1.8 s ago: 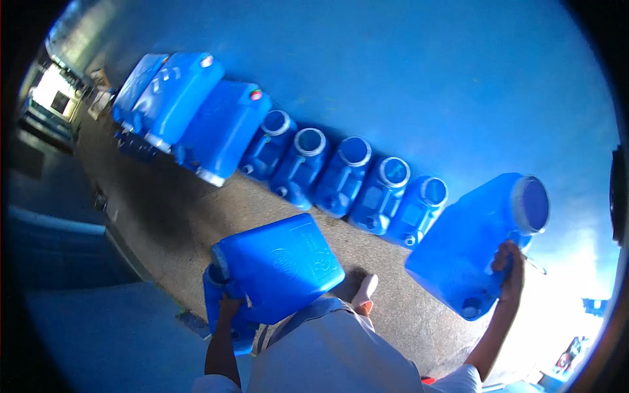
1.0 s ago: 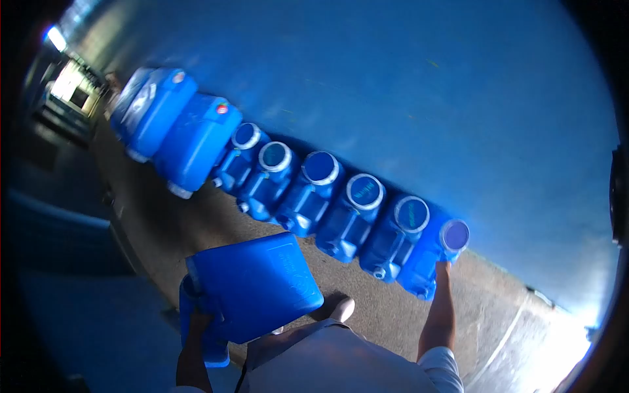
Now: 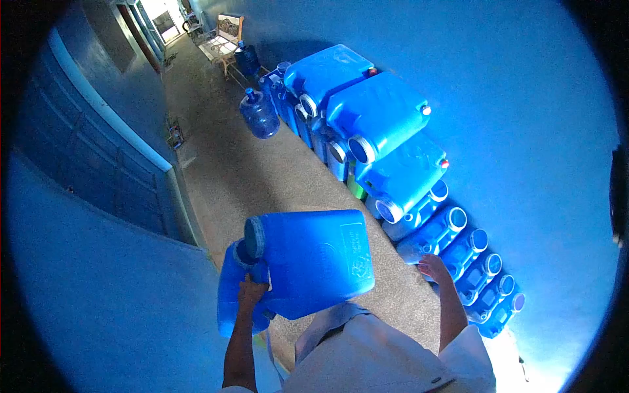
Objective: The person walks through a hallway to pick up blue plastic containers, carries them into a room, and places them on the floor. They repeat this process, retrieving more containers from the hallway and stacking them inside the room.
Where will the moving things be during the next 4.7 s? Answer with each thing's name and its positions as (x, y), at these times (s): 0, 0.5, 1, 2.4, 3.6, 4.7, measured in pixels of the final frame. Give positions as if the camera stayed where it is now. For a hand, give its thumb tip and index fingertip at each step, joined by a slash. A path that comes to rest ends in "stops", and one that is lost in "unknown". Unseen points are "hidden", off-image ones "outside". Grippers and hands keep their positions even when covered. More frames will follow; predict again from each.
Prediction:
pair of blue plastic containers: (292, 269) (247, 201) (237, 180) (244, 162) (239, 170) (261, 153)
blue container with blue cap: (378, 116) (378, 116) (372, 105) (333, 205) (329, 238) (354, 186)
left hand: (266, 284)/(250, 274) (228, 218)/(219, 212) (212, 190)/(209, 189) (218, 154)/(221, 149) (216, 167)/(214, 162) (233, 154)/(230, 152)
right hand: (425, 253)/(422, 252) (340, 134)/(338, 136) (358, 102)/(357, 105) (331, 178)/(347, 185) (348, 237)/(347, 238) (356, 182)/(356, 183)

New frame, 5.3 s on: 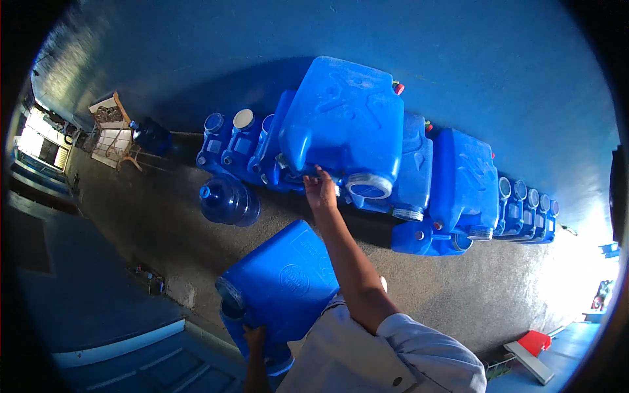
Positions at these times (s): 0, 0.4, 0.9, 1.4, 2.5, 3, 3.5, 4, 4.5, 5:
pair of blue plastic containers: (275, 293) (266, 295) (259, 293) (271, 288) (280, 277) (276, 278) (301, 302) (448, 350) (528, 338) (573, 311)
blue container with blue cap: (342, 126) (386, 107) (394, 273) (367, 231) (360, 226) (360, 226) (360, 226) (360, 226) (360, 226) hidden
faded blue container with dark cap: (413, 169) (413, 169) (413, 169) (413, 169) (421, 171) (465, 317) (469, 343) (494, 381) (525, 389) (555, 366)
left hand: (264, 323)/(248, 319) (250, 325)/(231, 319) (245, 318)/(227, 313) (252, 311)/(230, 301) (266, 300)/(246, 294) (263, 299)/(238, 293) (276, 324)/(256, 307) (431, 362)/(422, 352) (527, 335)/(527, 317) (577, 301)/(580, 288)
right hand: (321, 167)/(321, 165) (391, 74)/(382, 68) (399, 252)/(397, 245) (361, 222)/(362, 220) (450, 187)/(447, 190) (483, 340)/(486, 344) (483, 357)/(483, 360) (502, 390)/(500, 392) (527, 390)/outside (556, 369)/(554, 370)

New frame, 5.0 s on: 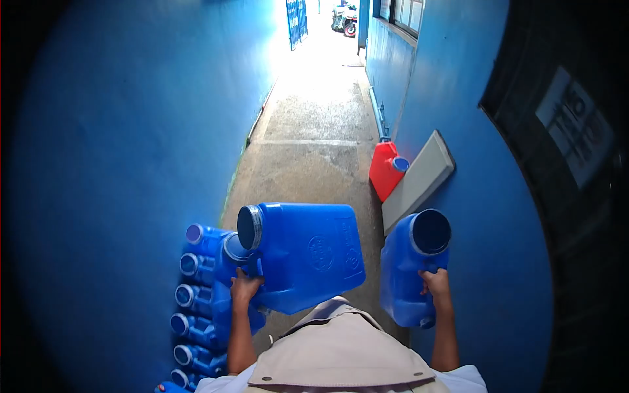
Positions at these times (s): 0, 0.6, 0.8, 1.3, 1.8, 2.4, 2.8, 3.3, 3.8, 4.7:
pair of blue plastic containers: (290, 261) (286, 121) (296, 90) (316, 54) (324, 47) (315, 38) (320, 26) (340, 16) (368, 11) (386, 6)
faded blue container with dark cap: (415, 268) (360, 112) (363, 91) (361, 59) (360, 50) (341, 31) (340, 20) (355, 10) (367, 10) (377, 12)
left hand: (261, 280)/(241, 271) (271, 121)/(255, 125) (288, 92)/(275, 94) (313, 55)/(305, 54) (315, 46)/(310, 47) (307, 37)/(302, 38) (314, 25)/(311, 26) (334, 14)/(332, 16) (362, 10)/(363, 12) (387, 4)/(388, 6)
right hand: (421, 267)/(424, 272) (364, 109)/(366, 111) (369, 88)/(370, 90) (365, 57)/(366, 58) (362, 49)/(363, 50) (342, 30)/(343, 31) (341, 18)/(342, 19) (354, 10)/(355, 11) (365, 9)/(366, 9) (376, 7)/(376, 8)

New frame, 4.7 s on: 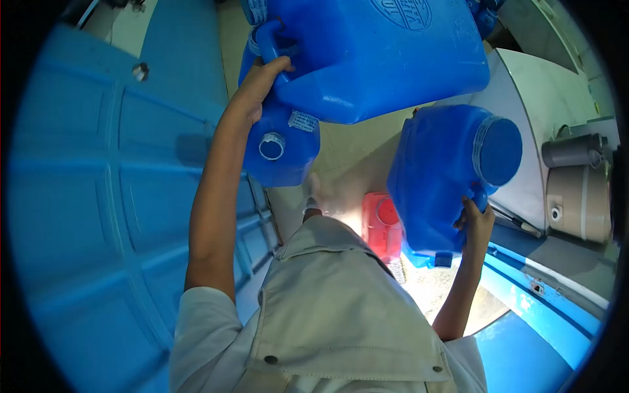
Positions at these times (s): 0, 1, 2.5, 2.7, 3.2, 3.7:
pair of blue plastic containers: (339, 74) outside outside outside stops
faded blue container with dark cap: (450, 182) outside outside outside outside outside
left hand: (292, 60)/(294, 61) outside outside outside outside outside
right hand: (466, 194)/(467, 190) outside outside outside outside outside

